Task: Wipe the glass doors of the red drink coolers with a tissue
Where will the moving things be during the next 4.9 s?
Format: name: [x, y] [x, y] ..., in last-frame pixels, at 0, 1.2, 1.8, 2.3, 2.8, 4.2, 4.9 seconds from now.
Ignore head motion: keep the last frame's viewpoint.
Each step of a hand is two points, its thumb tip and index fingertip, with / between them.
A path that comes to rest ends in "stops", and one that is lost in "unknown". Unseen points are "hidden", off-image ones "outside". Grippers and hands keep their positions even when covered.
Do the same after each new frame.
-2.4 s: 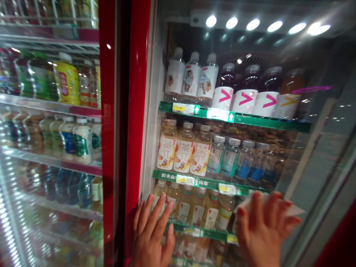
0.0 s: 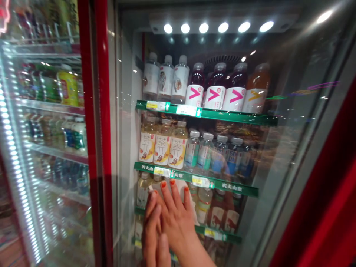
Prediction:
white tissue: [174, 200] [174, 198] [146, 177] [152, 199] hidden [147, 171] [170, 197]
left hand: [160, 226]/[152, 204] [185, 196]/[186, 177] [161, 183]/[145, 167] [163, 201]/[146, 187] unknown
right hand: [160, 204]/[152, 188] [238, 217]/[250, 207] [231, 218]/[249, 204] [224, 221]/[246, 207] [222, 229]/[235, 218] [225, 233]/[237, 225] [221, 209]/[236, 196]

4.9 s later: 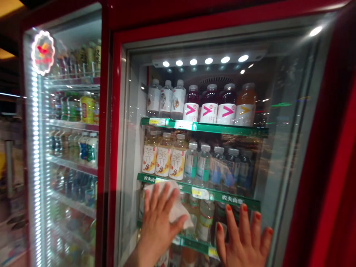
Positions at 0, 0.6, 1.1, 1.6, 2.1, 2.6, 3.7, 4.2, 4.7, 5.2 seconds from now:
white tissue: [167, 207] [155, 165] [168, 137] [195, 135] [187, 154] [145, 176] [178, 245] [178, 253] [186, 252] [241, 257]
left hand: [180, 206]/[176, 184] [171, 173]/[159, 150] [188, 151]/[178, 123] [216, 149]/[207, 121] [212, 167]/[204, 141] [162, 182]/[146, 164] [185, 254]/[189, 233] [188, 263]/[199, 246] [200, 251]/[205, 233] outside/[261, 258]
right hand: [217, 221]/[228, 206] [218, 221]/[229, 208] [223, 226]/[234, 215] [231, 234]/[264, 238] [243, 259]/[276, 252] [230, 236]/[238, 223] [227, 233]/[235, 220] [228, 235]/[234, 220] [244, 265]/[256, 249] outside

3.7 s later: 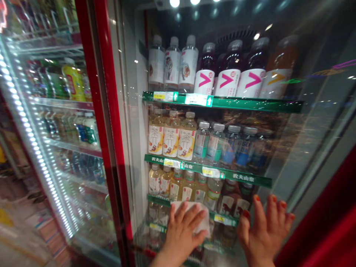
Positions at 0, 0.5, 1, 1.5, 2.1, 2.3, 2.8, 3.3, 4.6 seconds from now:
white tissue: [191, 219] [192, 226] [200, 226] [254, 229] [233, 191] [273, 201] [274, 217] [276, 189] [268, 202]
left hand: [197, 225]/[202, 209] [202, 232]/[213, 221] [213, 224]/[221, 211] [260, 243]/[277, 232] [162, 193]/[156, 183] [163, 190]/[160, 179] stops
right hand: [243, 210]/[256, 200] [242, 212]/[254, 201] [258, 236]/[277, 226] outside/[293, 259] [201, 211]/[216, 187] [244, 202]/[261, 189] [239, 214]/[266, 210] [239, 192]/[264, 182] [232, 201]/[254, 192]

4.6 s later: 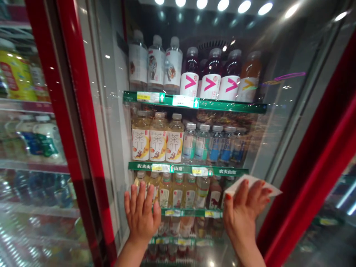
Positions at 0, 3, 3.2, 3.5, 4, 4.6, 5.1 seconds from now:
white tissue: [252, 191] [189, 254] [235, 246] outside outside outside [239, 265]
right hand: [222, 196]/[241, 184] [185, 256]/[177, 250] [217, 246]/[226, 242] outside outside outside [222, 260]/[234, 255]

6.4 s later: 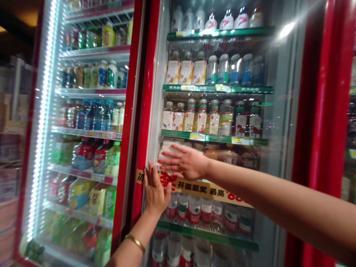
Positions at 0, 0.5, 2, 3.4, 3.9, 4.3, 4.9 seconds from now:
white tissue: [174, 157] [210, 214] [263, 230] [244, 238] [237, 235] [185, 221] [160, 195]
left hand: [169, 182]/[154, 168] [172, 192]/[166, 176] [166, 222]/[168, 209] [168, 223]/[168, 210] [167, 223]/[168, 210] [159, 225]/[161, 209] [174, 205]/[167, 189]
right hand: [170, 173]/[159, 165] [198, 227]/[188, 208] [241, 239]/[243, 218] [225, 242]/[223, 222] [219, 238]/[215, 219] [174, 238]/[166, 219] [258, 231]/[263, 214]

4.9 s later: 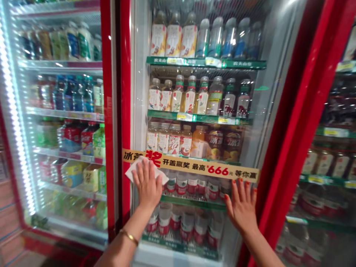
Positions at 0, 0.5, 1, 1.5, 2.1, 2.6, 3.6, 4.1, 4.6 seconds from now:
white tissue: [146, 174] [156, 188] [163, 200] [182, 214] [167, 216] [163, 201] [177, 186] [166, 161] [154, 163]
left hand: [161, 181]/[153, 168] [167, 196]/[163, 183] [174, 211]/[174, 197] [187, 221]/[195, 209] [178, 223]/[185, 213] [177, 205]/[179, 189] [189, 190]/[195, 177] [182, 168]/[182, 151] [169, 170]/[166, 154]
right hand: [232, 198]/[237, 185] [225, 200]/[233, 188] [227, 201]/[233, 188] [227, 201]/[233, 188] [226, 201]/[233, 188] [220, 200]/[226, 188] stops

